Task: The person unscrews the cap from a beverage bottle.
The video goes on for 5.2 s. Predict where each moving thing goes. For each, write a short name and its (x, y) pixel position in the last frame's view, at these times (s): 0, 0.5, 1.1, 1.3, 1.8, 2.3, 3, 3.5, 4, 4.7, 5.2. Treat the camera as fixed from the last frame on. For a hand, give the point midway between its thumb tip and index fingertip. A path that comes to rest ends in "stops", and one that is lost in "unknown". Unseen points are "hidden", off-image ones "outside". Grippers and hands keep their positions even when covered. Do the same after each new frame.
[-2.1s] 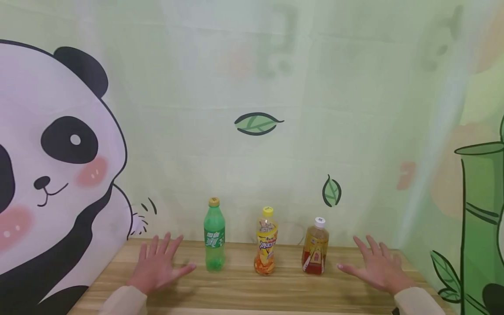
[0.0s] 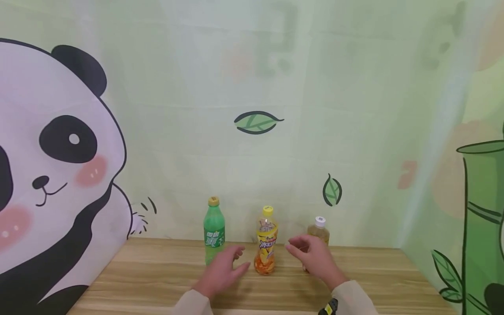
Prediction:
yellow-labeled iced tea bottle: (266, 243) (266, 243) (267, 243) (266, 243) (267, 241) (267, 242) (268, 248) (270, 258) (270, 267) (267, 278) (269, 277)
yellow bottle cap: (268, 210) (268, 210) (268, 210) (268, 210) (268, 209) (268, 210) (270, 212) (275, 219) (275, 227) (271, 237) (273, 235)
left hand: (246, 247) (255, 238) (264, 233) (264, 231) (267, 235) (267, 235) (271, 240) (272, 248) (274, 255) (275, 266) (275, 265)
right hand: (281, 237) (273, 216) (265, 203) (264, 202) (261, 204) (260, 205) (260, 209) (264, 215) (264, 223) (261, 233) (261, 230)

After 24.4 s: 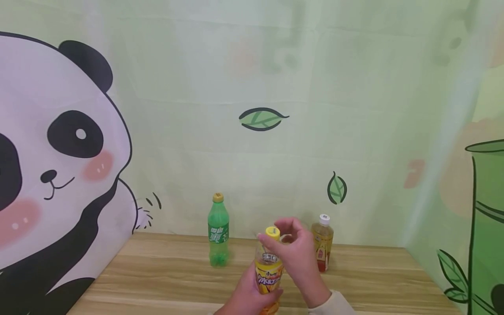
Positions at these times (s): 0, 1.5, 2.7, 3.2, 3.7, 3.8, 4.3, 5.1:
yellow-labeled iced tea bottle: (269, 273) (268, 273) (267, 273) (266, 273) (267, 273) (267, 272) (266, 268) (268, 245)
yellow bottle cap: (272, 232) (271, 231) (271, 231) (270, 231) (271, 230) (271, 229) (281, 227) (281, 248)
left hand: (276, 263) (275, 263) (275, 263) (274, 262) (274, 262) (274, 262) (272, 258) (270, 234)
right hand: (264, 224) (261, 224) (262, 224) (261, 224) (262, 223) (263, 222) (272, 220) (273, 239)

